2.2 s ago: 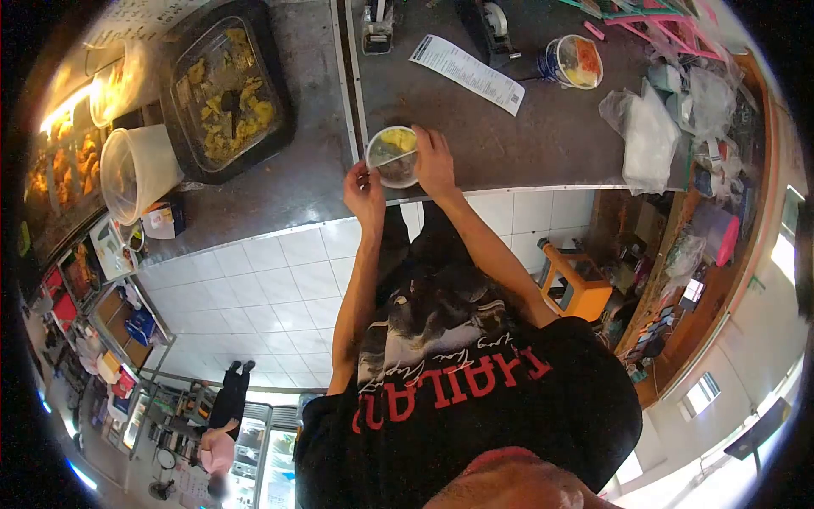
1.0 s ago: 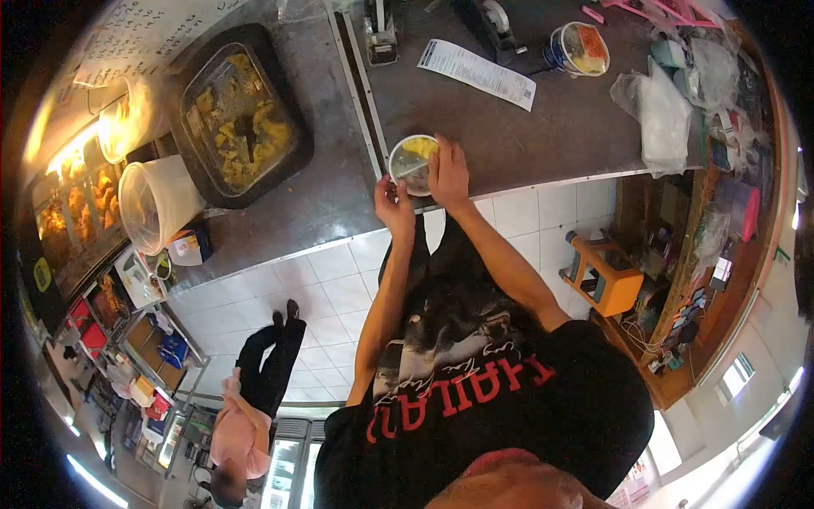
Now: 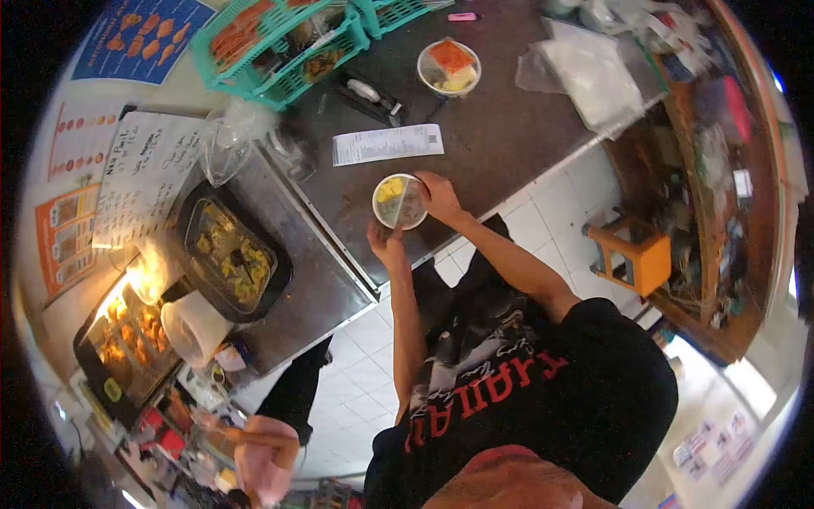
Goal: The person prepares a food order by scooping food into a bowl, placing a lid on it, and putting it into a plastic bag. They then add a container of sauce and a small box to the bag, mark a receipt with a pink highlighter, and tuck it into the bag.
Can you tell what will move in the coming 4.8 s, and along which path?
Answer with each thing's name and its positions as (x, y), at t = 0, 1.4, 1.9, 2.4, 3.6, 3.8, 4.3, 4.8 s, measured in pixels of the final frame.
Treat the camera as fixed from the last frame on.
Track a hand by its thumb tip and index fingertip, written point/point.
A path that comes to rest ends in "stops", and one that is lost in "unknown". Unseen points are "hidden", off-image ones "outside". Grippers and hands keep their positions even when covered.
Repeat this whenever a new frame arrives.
lidded paper bowl with egg and meat: (401, 202) (416, 174) stops
clear plastic carrier bag: (593, 76) (594, 72) (652, 59) (704, 63) (640, 128) (639, 111) (631, 124) (602, 124)
left hand: (384, 218)/(374, 214) (459, 212)/(452, 213) (659, 74)/(647, 42) (684, 100)/(666, 49) (621, 118)/(620, 119) (589, 126)/(589, 128) (579, 121)/(575, 112) (564, 160)/(562, 152)
right hand: (416, 184)/(418, 179) (593, 69)/(591, 65) (659, 55)/(654, 41) (725, 81)/(722, 81) (653, 108)/(653, 104) (673, 100)/(674, 94) (651, 73)/(647, 61) (643, 108)/(636, 104)

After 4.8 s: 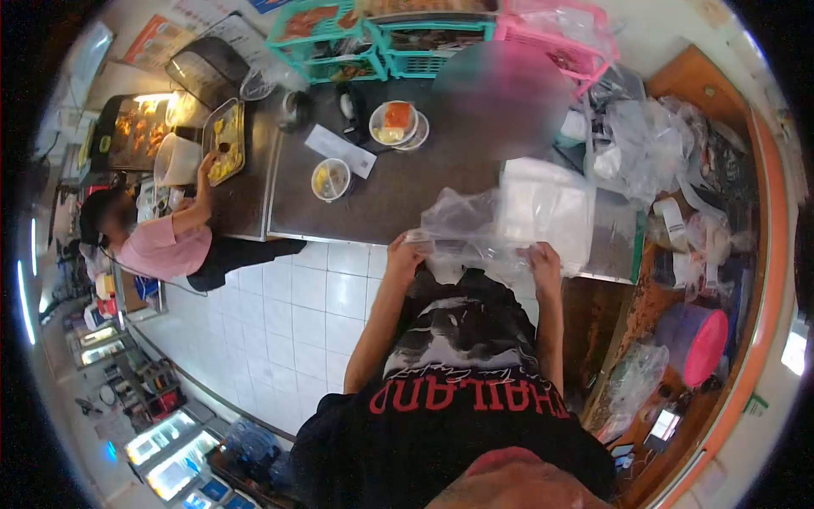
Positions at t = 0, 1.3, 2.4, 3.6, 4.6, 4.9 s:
lidded paper food bowl with blue sides: (393, 123) (395, 126) (461, 149) (461, 149) (456, 153) (466, 147)
lidded paper bowl with egg and meat: (415, 134) hidden (407, 133) (423, 191) stops
orange and pale yellow sauce packets: (396, 118) (395, 121) (461, 144) (461, 144) (458, 148) (473, 141)
clear plastic carrier bag: (471, 235) (387, 187) (380, 193) (410, 199) (413, 191) (413, 188)
left hand: (415, 239)/(420, 233) (378, 145)/(378, 138) (352, 206)/(358, 202) (386, 213)/(381, 201) (384, 206)/(375, 195) (382, 198)/(381, 192)
right hand: (535, 252)/(532, 245) (401, 119)/(423, 120) (402, 131)/(424, 116) (433, 197)/(434, 194) (456, 145)/(470, 148) (473, 143)/(473, 138)

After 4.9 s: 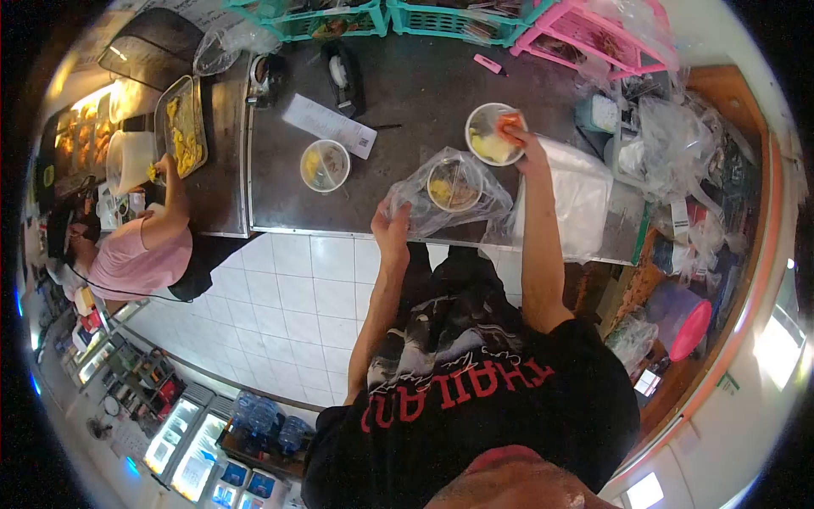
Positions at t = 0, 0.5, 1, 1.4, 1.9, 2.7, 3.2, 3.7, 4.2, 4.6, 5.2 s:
lidded paper bowl with egg and meat: (324, 165) (324, 165) (324, 165) (322, 167) (358, 189) (393, 197) (405, 166) (494, 190) (516, 112) (497, 116) (497, 116)
lidded paper food bowl with blue sides: (496, 134) (460, 181) (451, 190) stops
orange and pale yellow sauce packets: (507, 130) (473, 183) (460, 191) stops
clear plastic carrier bag: (445, 195) (451, 194) (448, 193) (456, 190) (460, 202) (435, 201) (442, 204) (458, 174) (447, 187) (447, 187) (439, 188)
left hand: (406, 205)/(400, 193) (405, 197)/(410, 192) (401, 198)/(405, 191) (405, 213)/(403, 202) (382, 201)/(388, 195) (361, 205)/(366, 195) (380, 203)/(385, 197) (430, 182)/(429, 181) (441, 210)/(416, 185) (402, 230)/(411, 228) (434, 194)/(452, 184)
right hand: (506, 130)/(503, 121) (471, 182)/(470, 174) (455, 189)/(478, 177) (323, 169)/(339, 145) (365, 181)/(358, 169) (393, 190)/(380, 174) (418, 154)/(412, 136) (514, 188)/(513, 172) (528, 123)/(535, 123) (494, 175)/(495, 171) (469, 179)/(464, 179)

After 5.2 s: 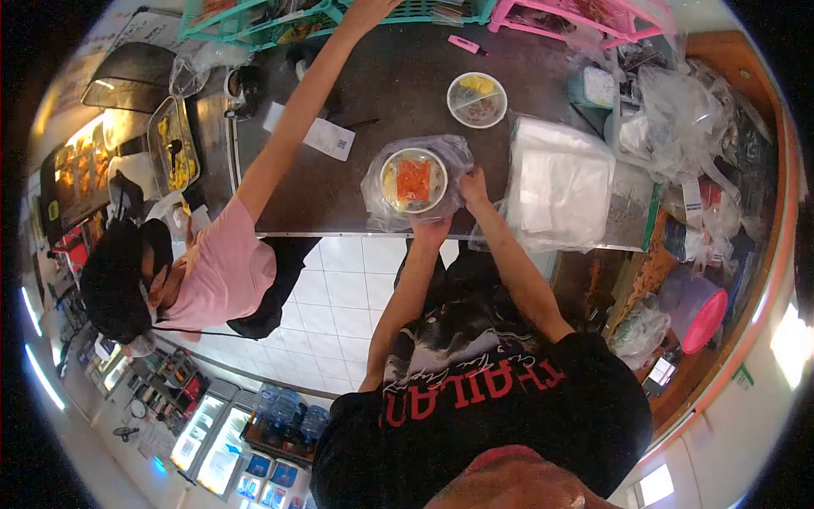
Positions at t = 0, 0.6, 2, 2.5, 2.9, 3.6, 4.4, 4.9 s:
lidded paper bowl with egg and meat: (477, 101) (476, 99) (433, 176) (405, 213) (415, 185) (421, 176) (405, 190) (421, 190)
orange and pale yellow sauce packets: (412, 179) (417, 185) hidden (367, 199) (341, 204) stops
clear plastic carrier bag: (417, 183) (433, 177) (371, 201) (393, 181) (378, 200) (381, 195) (392, 197) (399, 193)
left hand: (414, 191)/(432, 177) (428, 205)/(416, 185) (377, 216)/(348, 199) (361, 206)/(342, 206) (375, 235)/(373, 222) (356, 234)/(340, 218) (347, 224)/(346, 217) (380, 233)/(364, 225)
right hand: (454, 169)/(450, 169) (479, 115)/(504, 116) (453, 184)/(460, 169) (411, 203)/(410, 189) (425, 183)/(431, 166) (459, 163)/(465, 148) (417, 195)/(429, 170) (421, 193)/(431, 185)

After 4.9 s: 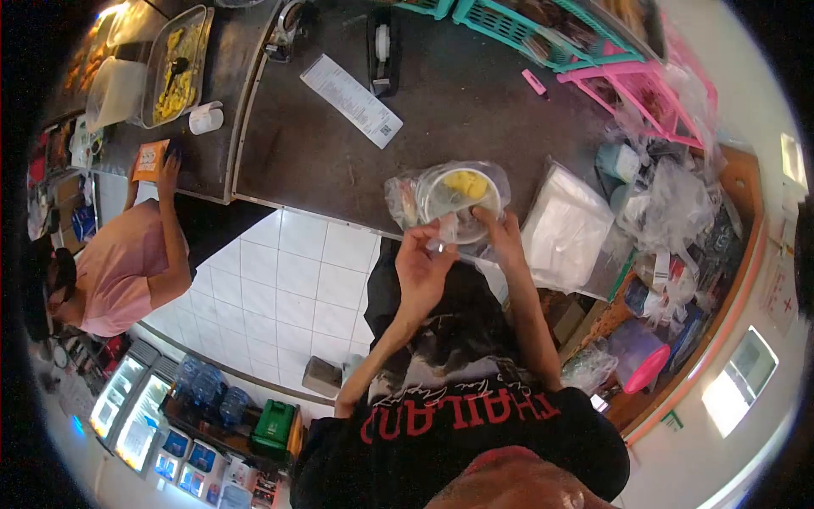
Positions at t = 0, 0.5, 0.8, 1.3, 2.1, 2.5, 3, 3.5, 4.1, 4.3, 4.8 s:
lidded paper bowl with egg and meat: (463, 206) (449, 215) (452, 220) (469, 222) (459, 217) stops
orange and pale yellow sauce packets: (407, 201) (395, 181) (404, 177) hidden hidden (404, 185) stops
clear plastic carrier bag: (448, 204) (439, 216) (451, 217) (473, 226) (451, 224) stops
left hand: (452, 247)/(438, 234) (429, 248)/(412, 231) (429, 238)/(419, 222) (460, 240)/(451, 214) (467, 251)/(432, 228) (519, 287)/(499, 275) (444, 275)/(419, 264) (414, 275)/(389, 268) (404, 285)/(381, 278) (401, 289)/(378, 282) (394, 293)/(373, 286)
right hand: (477, 212)/(479, 205) (490, 226)/(487, 222) (522, 228)/(513, 217) (553, 264)/(555, 242) (635, 209)/(644, 208) (660, 214)/(662, 211) (642, 210)/(646, 209) (706, 227)/(711, 226) (668, 219)/(671, 225) (655, 212)/(660, 207) (649, 219)/(651, 217)

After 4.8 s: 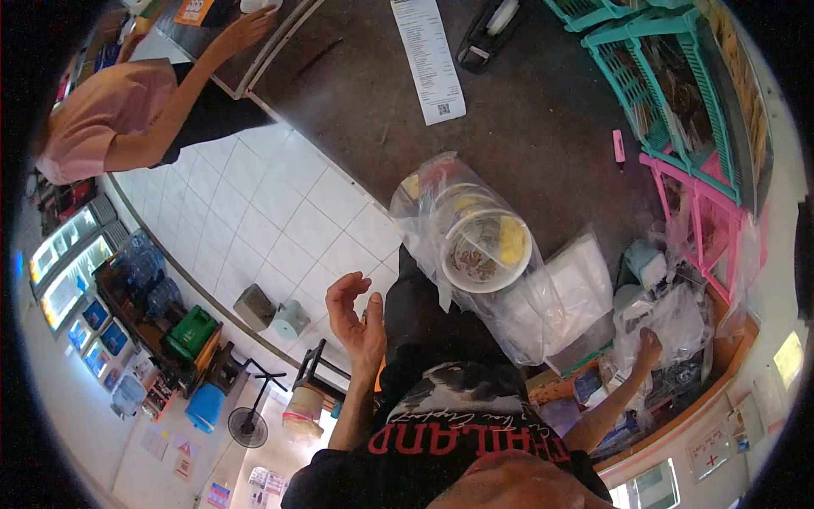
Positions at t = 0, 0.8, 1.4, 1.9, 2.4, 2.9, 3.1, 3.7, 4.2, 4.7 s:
clear plastic carrier bag: (476, 252) (476, 252) (476, 252) (482, 264) (476, 254) (474, 245) (476, 245) (483, 253) (478, 257) (459, 226)
small clear packet with white contents: hidden (643, 337) (608, 371) (460, 206) (419, 205) hidden hidden hidden hidden hidden
small clear packet with white contents: hidden hidden hidden hidden hidden hidden hidden (667, 349) (652, 328) (426, 242)
left hand: (375, 296)/(353, 278) (397, 313)/(373, 292) (536, 384)/(564, 368) (442, 263)/(445, 235) (423, 232)/(433, 214) (402, 228)/(409, 204) (408, 231)/(413, 208) (422, 244)/(425, 224) (422, 234)/(421, 213) (408, 224)/(408, 214)
right hand: (644, 332)/(645, 329) (639, 342)/(643, 332) (592, 384)/(609, 361) (411, 233)/(403, 211) (435, 245)/(433, 228) (635, 333)/(640, 328) (636, 319)/(636, 320) (663, 358)/(671, 352) (624, 366)/(637, 358) (434, 290)/(438, 274)

